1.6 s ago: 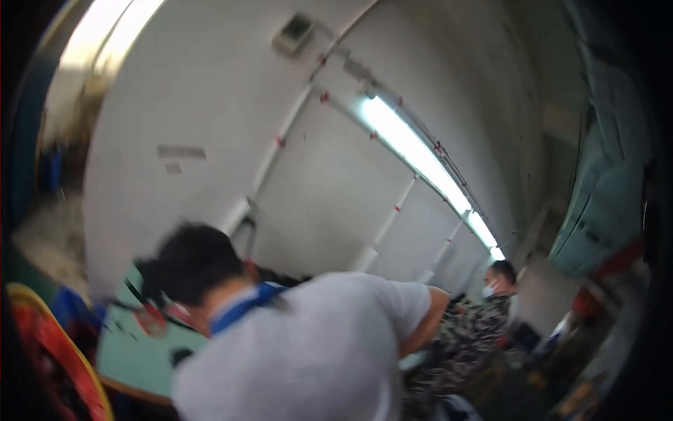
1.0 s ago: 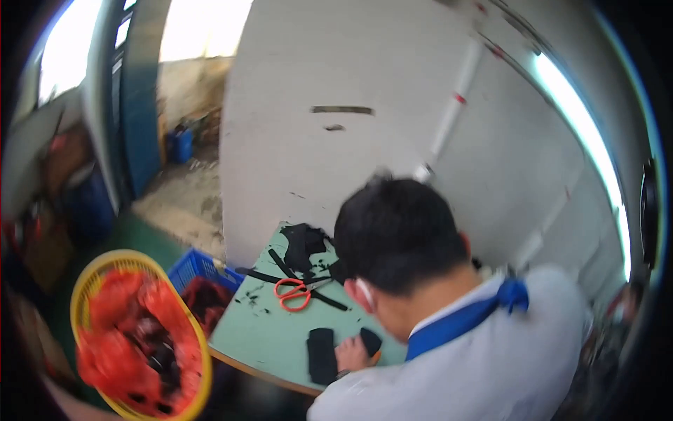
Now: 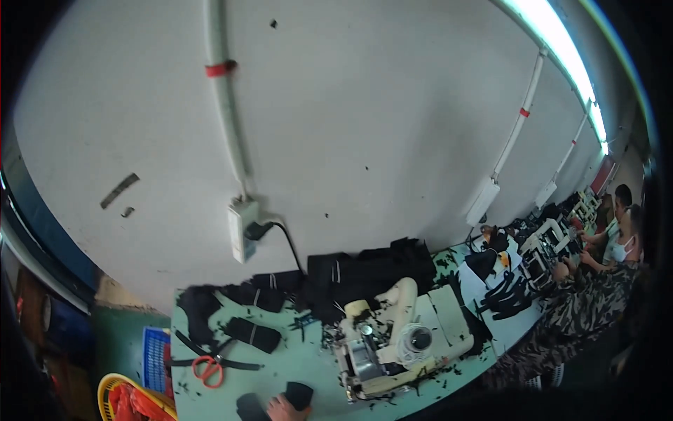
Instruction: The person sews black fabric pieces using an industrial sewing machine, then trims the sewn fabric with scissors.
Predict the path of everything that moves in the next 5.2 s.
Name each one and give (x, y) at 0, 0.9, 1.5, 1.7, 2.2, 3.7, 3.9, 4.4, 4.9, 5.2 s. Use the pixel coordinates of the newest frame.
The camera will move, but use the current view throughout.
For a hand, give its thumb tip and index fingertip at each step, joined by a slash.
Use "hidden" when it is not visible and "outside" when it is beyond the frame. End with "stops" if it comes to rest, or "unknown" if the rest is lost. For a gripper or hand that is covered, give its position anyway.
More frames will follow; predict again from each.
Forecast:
stack of black fabric pieces: (299, 396) (312, 394) (346, 399) (358, 397) (348, 416) (425, 391) (417, 386) (393, 394) (396, 393) (403, 389)
left hand: (303, 408)/(281, 394) (315, 409)/(293, 398) (326, 402)/(356, 393) (345, 407)/(358, 396) outside/(365, 391) outside/(405, 420) (389, 417)/(398, 404) (355, 397)/(360, 397) (357, 396)/(361, 389) (369, 391)/(367, 393)
right hand: outside outside (393, 420)/(391, 413) outside/(362, 415) (374, 419)/outside (399, 417)/(395, 405) (400, 411)/(394, 409) (394, 410)/(385, 417) (397, 411)/(390, 411) (404, 410)/(397, 407)

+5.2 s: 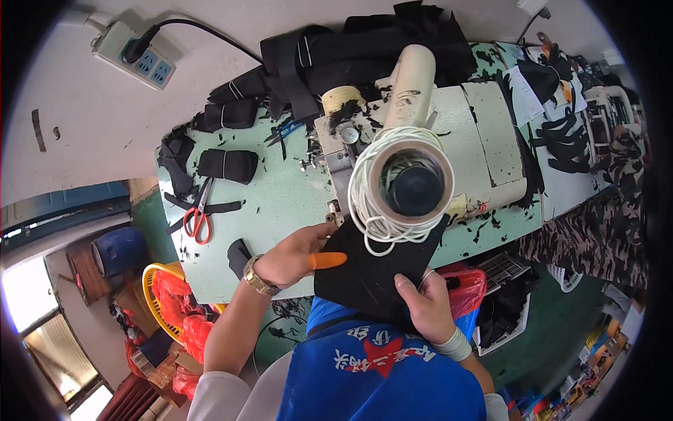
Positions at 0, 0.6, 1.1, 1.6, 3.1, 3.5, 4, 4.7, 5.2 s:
stack of black fabric pieces: (373, 272) (378, 270) (391, 261) (421, 273) (396, 262) (390, 261) (389, 259) (409, 250) (526, 160)
left hand: (349, 240)/(353, 239) (344, 239)/(350, 233) (348, 233)/(360, 235) (391, 280)/(406, 264) (353, 235)/(362, 224) (350, 234)/(357, 232) (345, 240)/(360, 228) (348, 233)/(363, 230) (278, 220)/(289, 214)
right hand: (401, 277)/(392, 267) (397, 282)/(392, 269) (401, 280)/(398, 267) (416, 301)/(406, 279) (414, 276)/(406, 261) (412, 274)/(407, 259) (408, 274)/(404, 262) (413, 274)/(412, 259) (515, 219)/(534, 201)

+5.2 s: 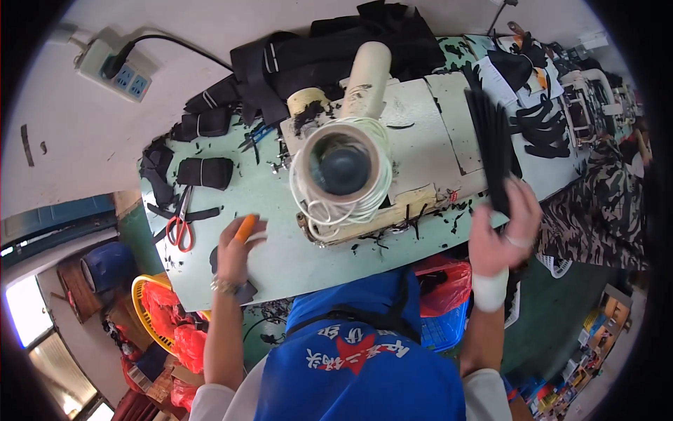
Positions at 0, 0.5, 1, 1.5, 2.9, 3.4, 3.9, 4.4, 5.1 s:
stack of black fabric pieces: (491, 142) (440, 143) stops
stack of black fabric pieces: (233, 279) (233, 279) (233, 279) (233, 279) (272, 299) (270, 271) (305, 264) (340, 260) (358, 255)
left hand: (252, 223)/(263, 217) (285, 191)/(298, 185) (296, 201)/(301, 191) (296, 202)/(307, 193) (239, 296)/(240, 234) (265, 248)/(247, 226) (291, 258)/(291, 226) (312, 242)/(322, 225) (321, 234)/(325, 222)
right hand: (487, 204)/(504, 183) (391, 179)/(393, 176) (366, 163)/(357, 143) (403, 212)/(397, 199) (294, 308)/(277, 299) (299, 304)/(292, 261) (339, 289)/(331, 263) (369, 272)/(361, 260) (379, 266)/(376, 258)

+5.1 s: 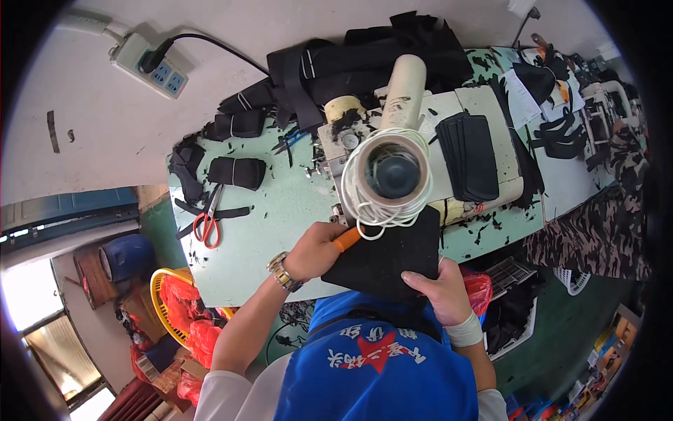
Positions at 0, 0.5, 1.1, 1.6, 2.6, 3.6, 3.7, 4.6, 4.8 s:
stack of black fabric pieces: (387, 259) (392, 253) (400, 243) (395, 262) (367, 269) (391, 264) (390, 263) (406, 255) (408, 255)
left hand: (352, 237)/(355, 227) (354, 246)/(360, 249) (346, 230)/(359, 230) (396, 292)/(420, 249) (351, 238)/(357, 217) (350, 236)/(357, 232) (351, 236)/(360, 236) stops
right hand: (406, 271)/(403, 263) (403, 269)/(403, 258) (402, 268)/(403, 258) (399, 310)/(399, 296) (387, 281)/(375, 283) (400, 276)/(392, 268) (399, 277)/(389, 272) (405, 278)/(404, 269) (406, 280)/(406, 273)

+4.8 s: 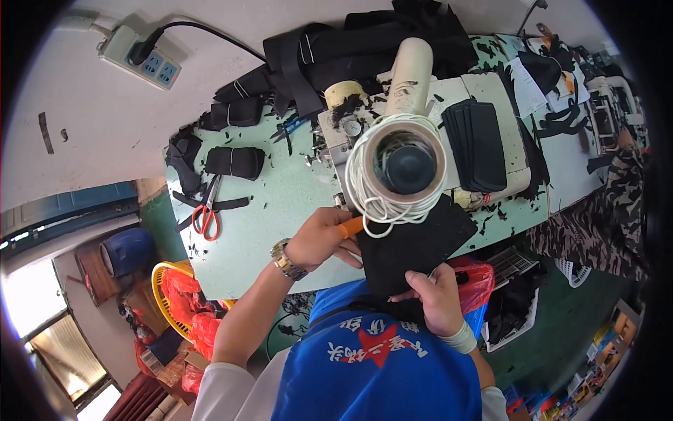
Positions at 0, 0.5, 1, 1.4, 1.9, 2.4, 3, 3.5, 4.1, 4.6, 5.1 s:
stack of black fabric pieces: (475, 144) (475, 144) (475, 144) (475, 144) (458, 145) (450, 218) (337, 312) (293, 367) (424, 334) hidden hidden
stack of black fabric pieces: (412, 247) (409, 263) (365, 278) (379, 272) (461, 194) (470, 273) (324, 330) (279, 367) (414, 337) hidden hidden
left hand: (348, 230)/(365, 227) (396, 280)/(406, 251) (345, 296)/(361, 266) (371, 292)/(379, 262) (453, 205)/(455, 180) (454, 293)/(457, 257) (310, 332)/(316, 293) (260, 352)/(270, 334) (371, 346)/(379, 332) (247, 247)/(239, 236) (254, 98)/(252, 86)
right hand: (411, 273)/(410, 265) (427, 306)/(436, 288) unknown

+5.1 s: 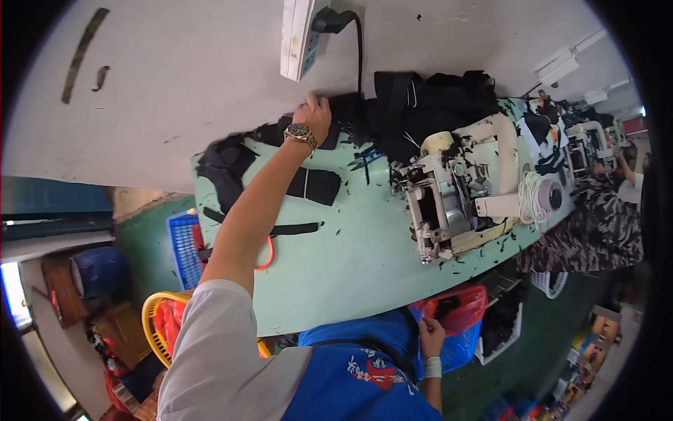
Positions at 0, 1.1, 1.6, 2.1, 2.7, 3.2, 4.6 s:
bundle of black fabric pieces: (334, 108) (382, 359) (367, 302) (352, 303) (315, 300) (298, 305) (353, 263)
small stack of black fabric pieces: hidden hidden hidden (374, 300) (357, 297) (357, 297) (379, 266)
left hand: (320, 119)/(319, 106) (355, 369)/(378, 336) (364, 305)/(372, 286) (343, 292)/(351, 286) (318, 296)/(324, 283) (299, 303)/(303, 285) (349, 257)/(334, 251)
right hand: (422, 320)/(424, 319) (409, 354)/(420, 358) (387, 307)/(393, 292) (386, 300)/(382, 291) (346, 302)/(344, 304) (321, 304)/(327, 289) (376, 278)/(389, 271)

